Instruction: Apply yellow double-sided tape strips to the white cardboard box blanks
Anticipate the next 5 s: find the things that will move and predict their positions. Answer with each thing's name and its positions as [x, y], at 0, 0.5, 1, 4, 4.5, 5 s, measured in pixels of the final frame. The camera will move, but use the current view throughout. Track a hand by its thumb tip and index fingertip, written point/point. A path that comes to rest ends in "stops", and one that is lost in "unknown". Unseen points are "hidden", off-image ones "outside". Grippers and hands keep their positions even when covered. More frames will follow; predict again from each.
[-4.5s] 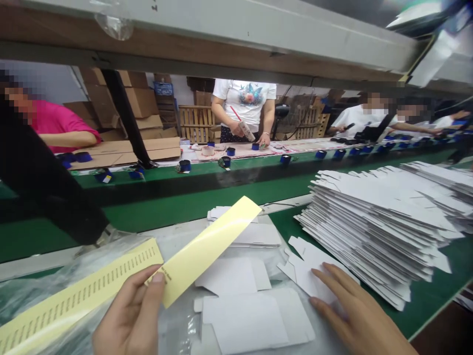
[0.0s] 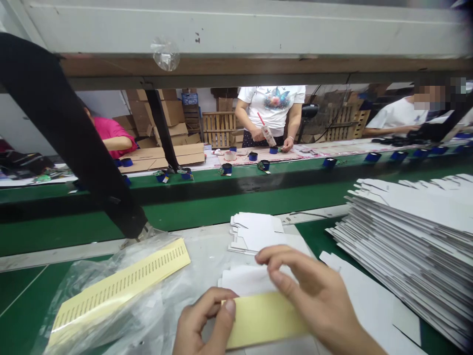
yellow sticker backing strip: hidden hidden [299, 348] hidden [300, 292] [278, 305]
white cardboard box blank: [253, 283] [253, 283] [253, 283] [360, 304] [373, 306] [373, 306]
right hand: [268, 268]/[267, 279] [240, 265]/[243, 276] [241, 275]/[243, 285] [362, 321]/[348, 289] [250, 297]/[229, 294] [251, 295]/[236, 304]

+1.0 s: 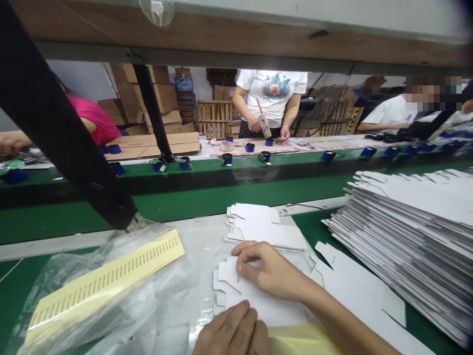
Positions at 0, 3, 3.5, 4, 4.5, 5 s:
yellow sticker backing strip: [299, 340] hidden [304, 286] [280, 299] [284, 303] [315, 348]
white cardboard box blank: [266, 304] [353, 293] [370, 296] stops
right hand: [239, 267]/[240, 278] [354, 308]/[341, 278] [252, 292]/[229, 290] [251, 289]/[236, 299] [250, 293]/[236, 303] [255, 263]/[262, 276]

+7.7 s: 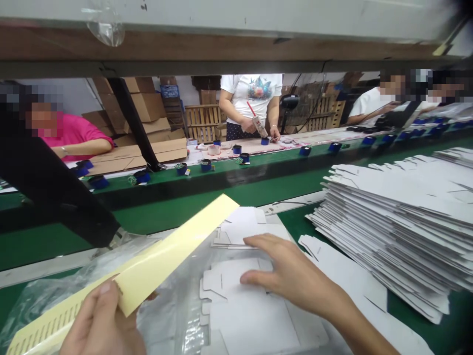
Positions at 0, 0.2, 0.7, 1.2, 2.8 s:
yellow sticker backing strip: [177, 251] [182, 245] [190, 247] [191, 248] [218, 258]
white cardboard box blank: [250, 310] [247, 310] [247, 310] [248, 301] [338, 278]
left hand: [118, 276]/[121, 285] [126, 269]/[127, 281] [137, 268]/[137, 276] [137, 269]/[138, 275] [167, 270]/[167, 270]
right hand: [240, 282]/[239, 241] [240, 325]/[233, 269] [242, 293]/[248, 265] [244, 281]/[245, 259] [309, 284]/[310, 266]

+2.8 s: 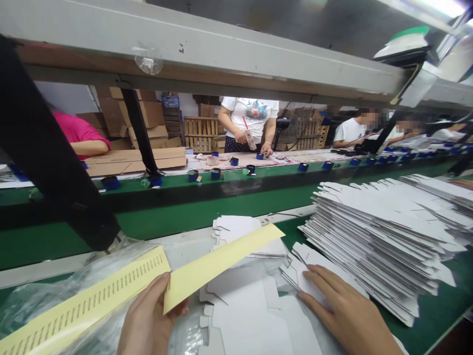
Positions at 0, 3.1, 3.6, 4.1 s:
yellow sticker backing strip: [222, 261] [272, 291] [272, 292] [228, 270]
right hand: [303, 289]/[303, 273] [220, 294]/[212, 301] [220, 296]/[215, 306] [238, 282]/[235, 290]

